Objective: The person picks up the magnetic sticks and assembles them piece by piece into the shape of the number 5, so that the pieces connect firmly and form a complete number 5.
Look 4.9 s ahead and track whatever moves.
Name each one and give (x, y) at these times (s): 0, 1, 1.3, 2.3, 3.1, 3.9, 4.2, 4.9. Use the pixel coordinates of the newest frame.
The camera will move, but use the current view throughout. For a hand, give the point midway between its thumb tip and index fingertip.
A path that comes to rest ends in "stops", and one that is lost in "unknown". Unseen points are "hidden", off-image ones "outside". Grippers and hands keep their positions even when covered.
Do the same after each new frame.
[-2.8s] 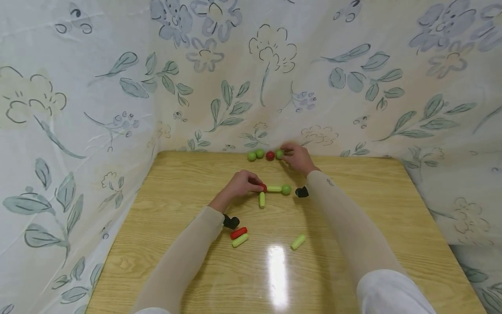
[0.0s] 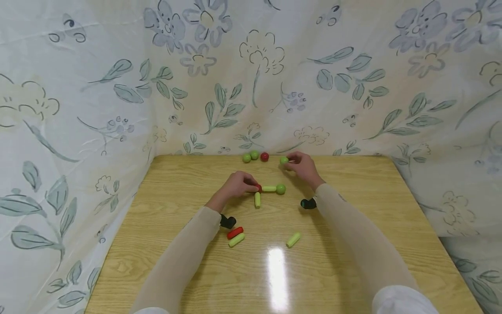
green magnetic ball: (284, 161) (283, 164) (280, 166) (277, 173) (274, 183) (271, 195) (269, 201) (264, 212)
right hand: (287, 161) (286, 164) (283, 166) (279, 174) (277, 184) (275, 197) (272, 203) (266, 213)

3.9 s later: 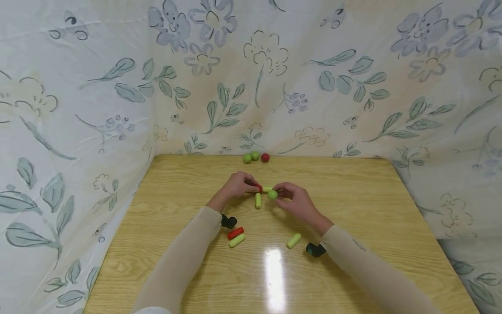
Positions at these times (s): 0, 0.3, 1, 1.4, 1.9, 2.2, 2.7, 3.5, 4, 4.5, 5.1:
green magnetic ball: (272, 194) (270, 200) (265, 211) (263, 213) stops
right hand: (276, 196) (272, 202) (267, 213) (266, 215) (264, 214) (263, 213) (262, 212) (280, 207) (292, 207) (296, 220) (292, 237)

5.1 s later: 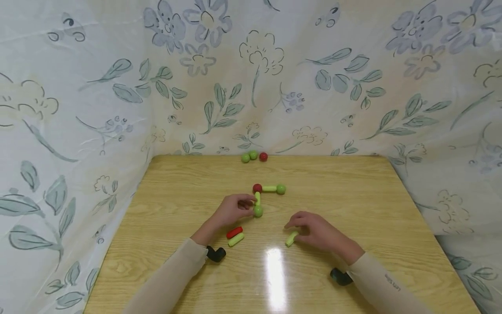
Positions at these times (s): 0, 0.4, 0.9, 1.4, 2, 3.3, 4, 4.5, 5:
yellow-green magnetic stick: (291, 238) (290, 237) (289, 230) (288, 222) (284, 212) (272, 209) stops
right hand: (291, 236) (292, 240) (290, 232) (290, 225) (287, 214) (275, 211) stops

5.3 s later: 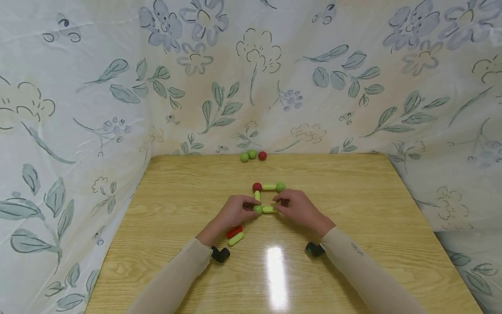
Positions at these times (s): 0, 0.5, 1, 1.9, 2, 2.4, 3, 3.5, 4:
right hand: (275, 206) (282, 183) (279, 168) (272, 153) (271, 153) (269, 153) (266, 155) stops

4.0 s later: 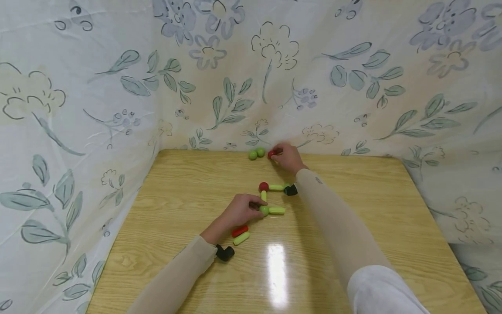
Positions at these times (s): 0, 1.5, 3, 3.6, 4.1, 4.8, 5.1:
green magnetic ball: (264, 210) (266, 212) (265, 211) (263, 204) (261, 200) stops
yellow-green magnetic stick: (277, 210) (277, 210) (277, 210) (274, 204) (273, 201) stops
red magnetic ball: (271, 155) (283, 162) (290, 175) (291, 182) (293, 189) (289, 199) (288, 200)
red magnetic ball: (264, 187) (264, 187) (264, 187) (262, 182) (261, 179) stops
yellow-green magnetic stick: (276, 188) (276, 188) (276, 188) (274, 182) (272, 179) stops
yellow-green magnetic stick: (264, 197) (264, 197) (264, 197) (263, 191) (261, 188) stops
left hand: (268, 212) (269, 214) (269, 212) (266, 205) (264, 201) stops
right hand: (274, 155) (286, 161) (294, 175) (295, 183) (296, 190) (292, 200) (291, 200)

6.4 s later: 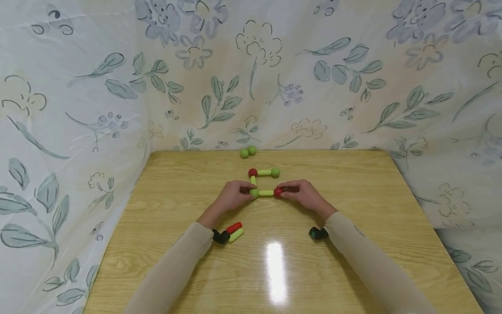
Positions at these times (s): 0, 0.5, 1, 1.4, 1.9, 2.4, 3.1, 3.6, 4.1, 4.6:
red magnetic stick: (234, 228) (234, 228) (234, 228) (234, 228) (235, 230) (235, 230) (236, 225) (235, 223) (239, 218) (257, 210)
left hand: (257, 193) (249, 193) (237, 215) (233, 228) (236, 232) (237, 232) (238, 227) (239, 226) (243, 221) (260, 213)

